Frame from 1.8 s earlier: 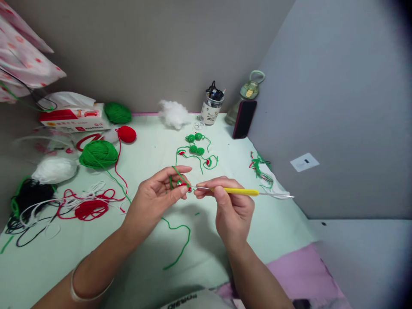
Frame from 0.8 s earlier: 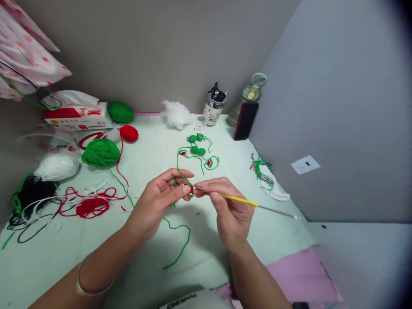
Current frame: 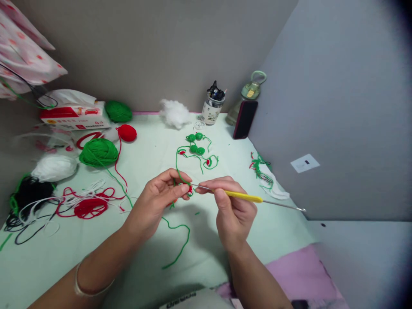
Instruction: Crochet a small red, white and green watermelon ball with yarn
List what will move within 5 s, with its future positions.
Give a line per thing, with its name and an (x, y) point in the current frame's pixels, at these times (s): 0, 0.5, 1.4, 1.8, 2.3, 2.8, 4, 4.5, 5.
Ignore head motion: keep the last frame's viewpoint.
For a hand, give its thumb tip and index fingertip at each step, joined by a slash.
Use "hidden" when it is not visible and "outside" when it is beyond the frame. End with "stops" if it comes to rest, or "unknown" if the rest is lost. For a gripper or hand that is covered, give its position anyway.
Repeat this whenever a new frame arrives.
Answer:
yellow-handled crochet hook: (247, 197) (246, 196) (244, 197) (236, 195) (236, 187) (234, 199) (235, 186) (226, 209) (206, 224)
small crocheted watermelon piece: (189, 190) (189, 191) (194, 192) (193, 194) (189, 193) (189, 191) (189, 190) (195, 199) (188, 200)
left hand: (192, 185)/(190, 183) (193, 185)/(191, 185) (198, 190)/(199, 174) (199, 193)/(192, 164) (191, 185)/(193, 165) (192, 182)/(195, 171) (192, 182)/(189, 164) (196, 186)/(197, 169) (193, 184)/(193, 166)
right hand: (216, 189)/(206, 186) (215, 189)/(205, 187) (214, 188)/(205, 187) (204, 190)/(194, 186) (214, 183)/(206, 184) (206, 188)/(198, 184) (209, 182)/(199, 182) (200, 190)/(192, 185) (197, 195)/(185, 189)

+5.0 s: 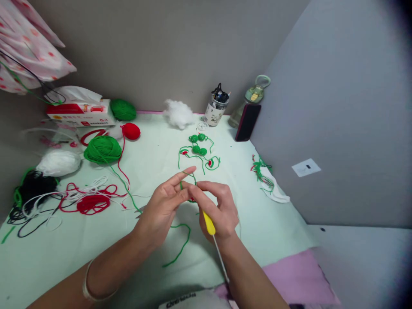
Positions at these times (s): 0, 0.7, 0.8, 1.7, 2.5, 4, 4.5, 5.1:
yellow-handled crochet hook: (209, 223) (222, 205) (205, 220) (233, 188) (228, 202) (207, 197) (220, 195) (213, 187)
small crocheted watermelon piece: (192, 199) (190, 198) (190, 200) (194, 199) (196, 205) (188, 184) (192, 185) (192, 182)
left hand: (197, 183)/(197, 165) (198, 182)/(196, 167) (196, 181)/(197, 168) (199, 186)/(201, 170) (204, 193)/(203, 173) (190, 179)/(186, 176) (197, 184)/(185, 189) (200, 191)/(186, 186)
right hand: (200, 194)/(189, 187) (199, 191)/(190, 186) (197, 194)/(185, 188) (209, 184)/(203, 185) (204, 189)/(196, 185) (186, 188)/(193, 191) (195, 182)/(197, 184) (193, 183)/(193, 182)

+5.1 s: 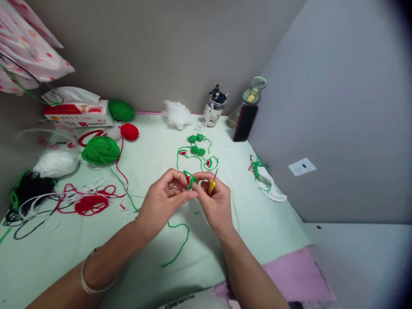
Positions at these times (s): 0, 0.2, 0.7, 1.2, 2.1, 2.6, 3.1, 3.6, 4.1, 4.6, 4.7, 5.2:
yellow-handled crochet hook: (212, 186) (208, 187) (203, 184) (206, 183) (208, 186) (215, 184) (230, 176) (222, 180) (249, 157) (221, 184) (217, 187) (217, 202)
small crocheted watermelon piece: (191, 182) (189, 182) (189, 181) (189, 182) (190, 183) (179, 181) (183, 185) (186, 190) (220, 185) (212, 163) stops
green yarn strand: (185, 225) (185, 225) (185, 225) (185, 225) (185, 225) (185, 225) (185, 225) (185, 225) (185, 225) (173, 209) (171, 198) (153, 179)
left hand: (198, 191)/(185, 185) (193, 182)/(184, 185) (187, 183)/(181, 186) (186, 182)/(180, 183) (192, 183)/(186, 178) (180, 177)/(177, 177) (193, 186)/(184, 181) (192, 191)/(191, 194) (207, 238)/(212, 201) (172, 206)/(175, 186) (168, 195)/(171, 177) (196, 214)/(196, 191)
right hand: (192, 182)/(192, 182) (192, 184)/(192, 187) (189, 185)/(193, 187) (192, 181)/(197, 193) (193, 182)/(196, 191) (197, 181)/(197, 187) (216, 172)/(212, 180) (206, 179)/(204, 188) (232, 156)/(226, 163) (213, 183)/(207, 184) (211, 187)/(205, 188) (219, 202)/(217, 206)

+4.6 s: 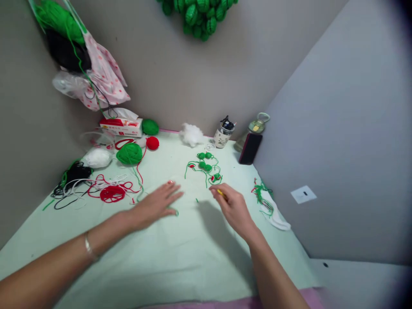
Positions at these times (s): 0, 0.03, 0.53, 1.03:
yellow-handled crochet hook: (221, 193) (218, 196) (217, 212) (219, 209)
green yarn strand: (176, 212) (176, 201) (165, 181) (165, 181)
left hand: (176, 210)/(182, 192) (174, 199)/(179, 184) (196, 221)/(199, 200) (180, 197)/(179, 192)
right hand: (215, 190)/(209, 192) (212, 194)/(207, 196) (218, 213)/(216, 216) (220, 207)/(215, 211)

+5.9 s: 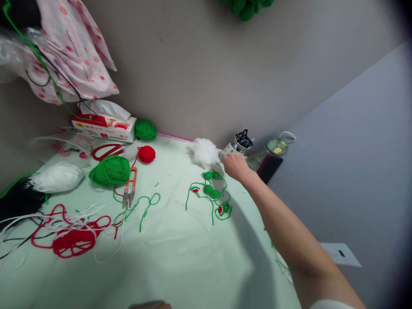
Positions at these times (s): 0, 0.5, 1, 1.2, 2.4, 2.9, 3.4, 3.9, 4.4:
yellow-handled crochet hook: hidden (221, 144) (222, 181) (219, 224) (233, 233) (228, 239) (227, 237) (224, 240) (220, 246)
small metal ring: hidden hidden (199, 192) (186, 244) (209, 233) (207, 238) (206, 239) stops
right hand: (225, 162)/(225, 160) (221, 151)/(219, 151) (201, 188)/(200, 182) (185, 236)/(191, 228) (213, 229)/(210, 233) (213, 234)/(205, 241) (212, 232)/(199, 232) (205, 244)/(194, 233) (197, 249)/(189, 233)

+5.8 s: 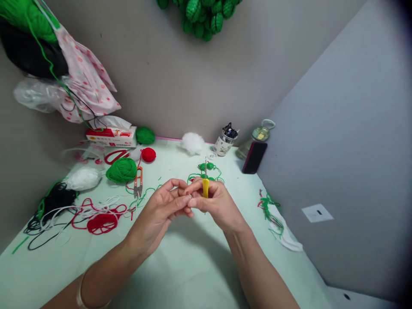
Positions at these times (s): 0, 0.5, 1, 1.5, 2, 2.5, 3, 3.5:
yellow-handled crochet hook: (206, 187) (206, 186) (205, 186) (202, 183) (205, 181) (208, 184) (185, 194) (178, 217)
small metal ring: (189, 197) (191, 197) (191, 196) (187, 192) (186, 188) (186, 188) (161, 173) (142, 165)
left hand: (195, 194)/(188, 188) (195, 195)/(189, 191) (196, 195)/(189, 193) (191, 191)/(184, 187) (188, 187)/(184, 187) (187, 188)/(185, 193) (161, 169)/(157, 174) (139, 161)/(136, 166)
right hand: (185, 202)/(185, 197) (187, 202)/(187, 197) (187, 201)/(187, 199) (183, 194)/(181, 193) (186, 186)/(188, 188) (186, 187)/(188, 190) (183, 196)/(180, 201) (179, 217)/(180, 220)

